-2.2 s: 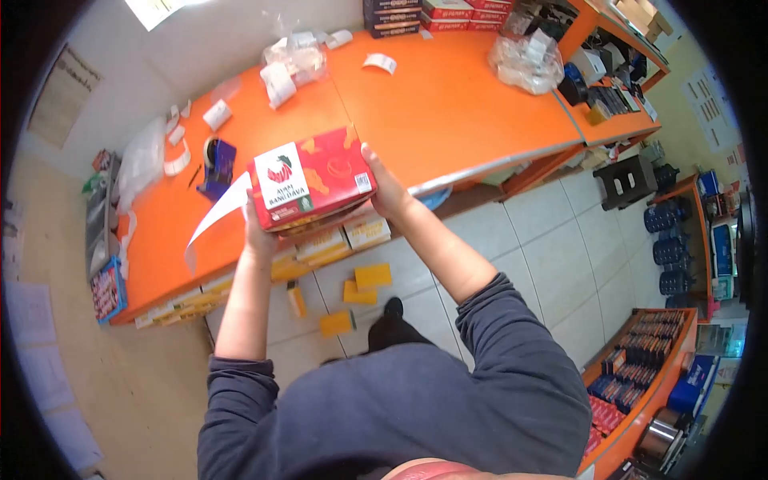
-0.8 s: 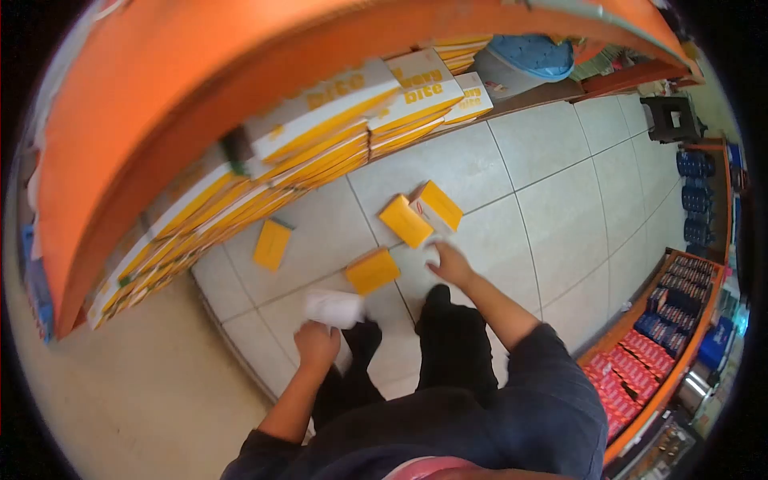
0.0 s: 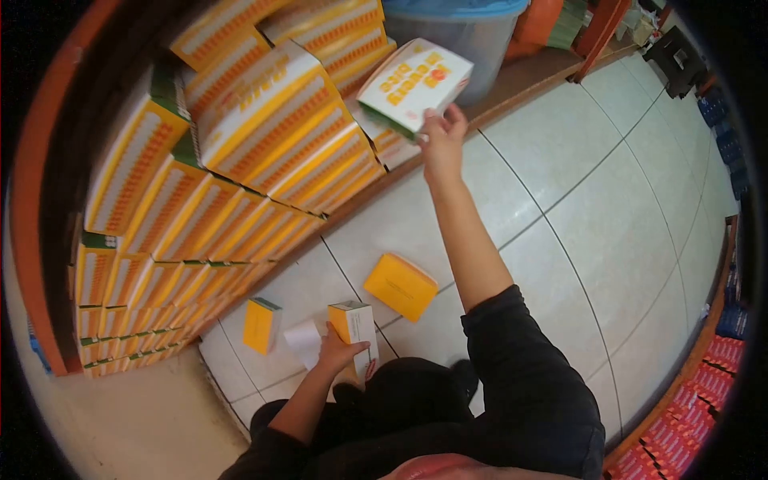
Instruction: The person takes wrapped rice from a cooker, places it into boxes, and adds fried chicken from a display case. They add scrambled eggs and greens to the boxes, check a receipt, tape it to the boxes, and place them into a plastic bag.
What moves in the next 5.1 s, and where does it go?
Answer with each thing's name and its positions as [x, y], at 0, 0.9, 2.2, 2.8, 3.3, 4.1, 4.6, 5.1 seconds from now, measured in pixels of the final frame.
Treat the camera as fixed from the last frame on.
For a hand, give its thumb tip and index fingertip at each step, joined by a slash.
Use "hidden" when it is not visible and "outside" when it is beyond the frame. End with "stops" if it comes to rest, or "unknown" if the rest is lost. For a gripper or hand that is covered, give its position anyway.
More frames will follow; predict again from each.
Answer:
long paper receipt: [307, 344] [359, 213] hidden hidden [286, 311] [257, 384] [129, 391] hidden
yellow and white food box: [262, 325] [262, 325] [261, 319] [285, 321] [349, 269] outside hidden hidden
yellow and white food box: [353, 329] [405, 266] [378, 87] [378, 87] [378, 87] [378, 87] [378, 87] hidden
yellow and white food box: [401, 286] [401, 286] [401, 286] [479, 143] [363, 34] [233, 6] hidden hidden
yellow and white food box: [415, 86] [396, 90] hidden hidden hidden hidden hidden hidden
left hand: [368, 346]/[329, 319] [361, 235]/[360, 217] [280, 346]/[256, 322] [290, 341]/[269, 320] [321, 307]/[316, 246] [269, 349]/[260, 318] [110, 364]/[84, 333] unknown
right hand: [431, 116]/[453, 108] [443, 259]/[427, 224] [415, 182]/[434, 164] [463, 209]/[488, 130] [413, 56]/[356, 20] outside [166, 387]/[215, 383] unknown

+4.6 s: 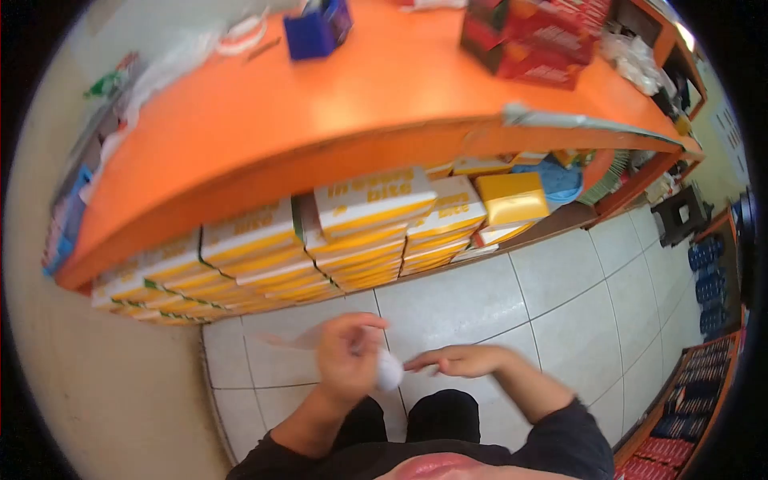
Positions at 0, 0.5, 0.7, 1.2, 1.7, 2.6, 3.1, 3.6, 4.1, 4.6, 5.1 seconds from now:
long paper receipt: [374, 360] hidden hidden outside [242, 108] [341, 89] stops
blue tape dispenser: [317, 29] [317, 29] [317, 29] [317, 29] [317, 29] [307, 16] [298, 42] stops

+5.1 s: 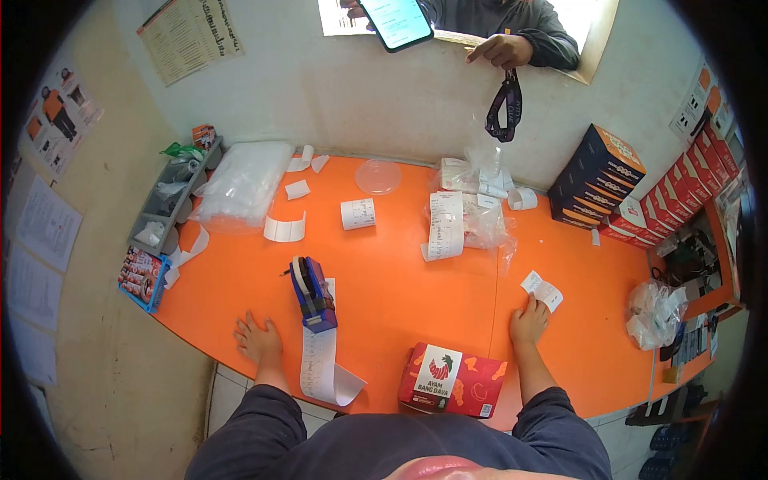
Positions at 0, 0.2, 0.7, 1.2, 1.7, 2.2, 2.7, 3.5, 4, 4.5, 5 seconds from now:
plastic bag with red box inside: [473, 175] [473, 175] [473, 175] [473, 175] [473, 175] [473, 175] [473, 175] [473, 175] [469, 178] [455, 171] [486, 110]
right hand: [521, 312]/[534, 295] [522, 312]/[534, 294] [499, 210]/[500, 191] [455, 244]/[453, 215] [457, 246]/[452, 216] [406, 21]/outside [412, 52]/[412, 27] [453, 233]/[451, 218] [446, 193]/[450, 173] [472, 168]/[473, 159] [513, 71]/[516, 65]

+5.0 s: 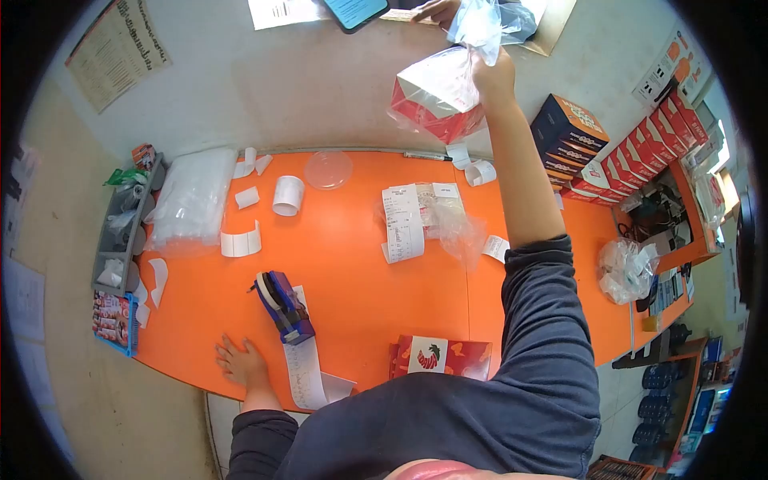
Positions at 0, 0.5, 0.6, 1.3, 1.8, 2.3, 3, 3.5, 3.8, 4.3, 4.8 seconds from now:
plastic bag with red box inside: [442, 94] [431, 82] [437, 78] [403, 20] hidden hidden hidden hidden hidden hidden hidden
white order label strip: [240, 242] [240, 242] [240, 242] [240, 242] [235, 261] [261, 367] [335, 431] [352, 437] [350, 431] [348, 442] [329, 433]
left hand: [244, 341]/[222, 337] [245, 341]/[222, 336] [245, 341]/[222, 337] [244, 340]/[221, 336] [246, 342]/[222, 337] [232, 385]/[231, 362] [293, 449]/[300, 442] [339, 458]/[338, 452] [350, 467]/[340, 463] outside/[343, 477] [358, 475]/[357, 471]
right hand: [469, 49]/[472, 42] [465, 27]/[459, 30] [474, 24]/[463, 29] [357, 107]/[355, 91] [226, 247]/[223, 239] [241, 378]/[241, 354] [328, 467]/[349, 471] outside outside outside outside/[370, 474]

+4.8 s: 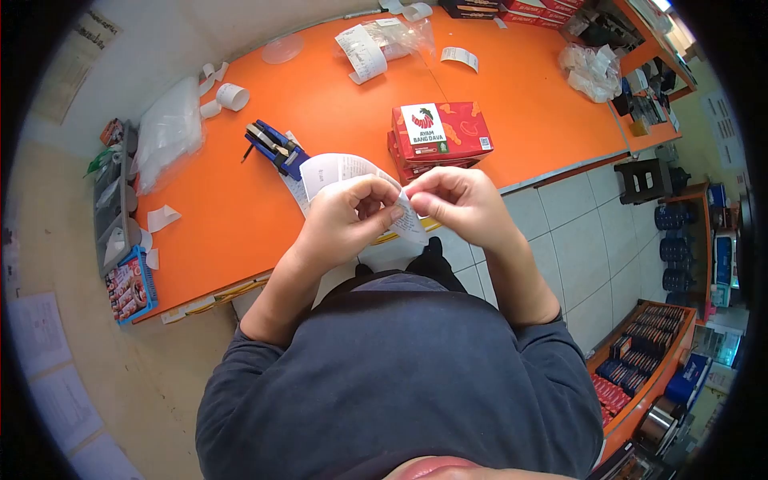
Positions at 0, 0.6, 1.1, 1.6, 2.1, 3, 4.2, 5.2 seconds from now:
white order label strip: [348, 176] [412, 138] [307, 94] [419, 100] [429, 90] [442, 179] [426, 233] [362, 178]
small white sticker label: hidden [458, 198] [465, 132] [459, 143] [454, 152] hidden [535, 138] [535, 138]
small white sticker label: hidden hidden hidden hidden hidden hidden [443, 199] [432, 80]
left hand: [398, 211]/[393, 201] [466, 180]/[462, 157] [359, 114]/[357, 95] [433, 158]/[429, 110] [447, 152]/[431, 114] [446, 145]/[434, 152] [430, 199]/[424, 200] [355, 164]/[349, 159]
right hand: [413, 198]/[408, 193] [478, 157]/[472, 162] [505, 120]/[496, 121] [467, 167]/[468, 160] [456, 139]/[457, 125] [458, 144]/[453, 136] [437, 192]/[435, 189] [450, 142]/[444, 84]

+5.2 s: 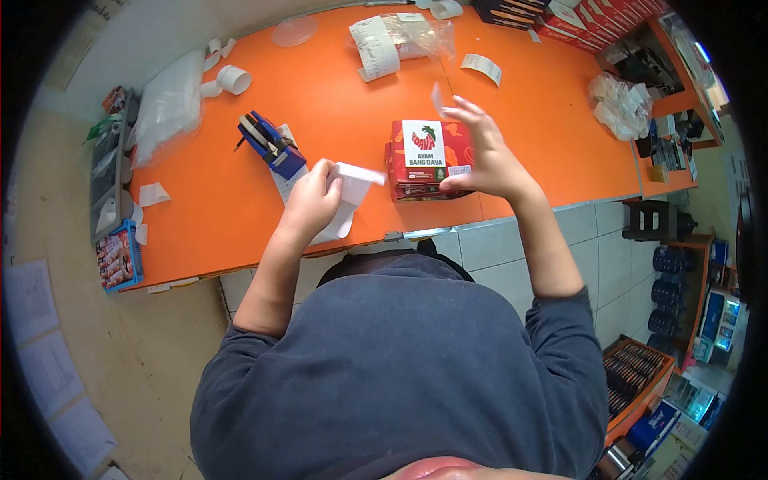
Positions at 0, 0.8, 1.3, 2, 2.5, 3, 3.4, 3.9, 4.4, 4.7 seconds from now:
red Ayam Bang Dava box: [436, 151] [536, 154] [546, 159] stops
red Ayam Bang Dava box: [418, 191] [418, 191] [418, 191] [418, 191] [418, 191] [418, 191] [421, 168] [540, 134] [550, 151] [550, 147]
white order label strip: [348, 194] [431, 131] [431, 133] [450, 148] [447, 142] [436, 136] [380, 129] [434, 177] [429, 196] [445, 190]
small white sticker label: [439, 102] [528, 114] [443, 200] [511, 201] [441, 184] [437, 185] [437, 184] [552, 154] [550, 163] [549, 163]
left hand: [341, 181]/[336, 173] [422, 194]/[426, 143] [419, 193]/[425, 144] [432, 197]/[454, 172] [426, 196]/[439, 160] [428, 196]/[438, 151] [392, 155]/[363, 121] [418, 189]/[433, 186] [430, 217]/[425, 199] [441, 201]/[428, 160]
right hand: [446, 175]/[451, 109] [526, 173]/[533, 123] [447, 212]/[453, 198] [508, 201]/[513, 198] [445, 195]/[446, 176] [440, 187]/[448, 166] [440, 187]/[421, 147] [544, 165]/[547, 113] [570, 146]/[577, 132] [571, 159]/[558, 162]

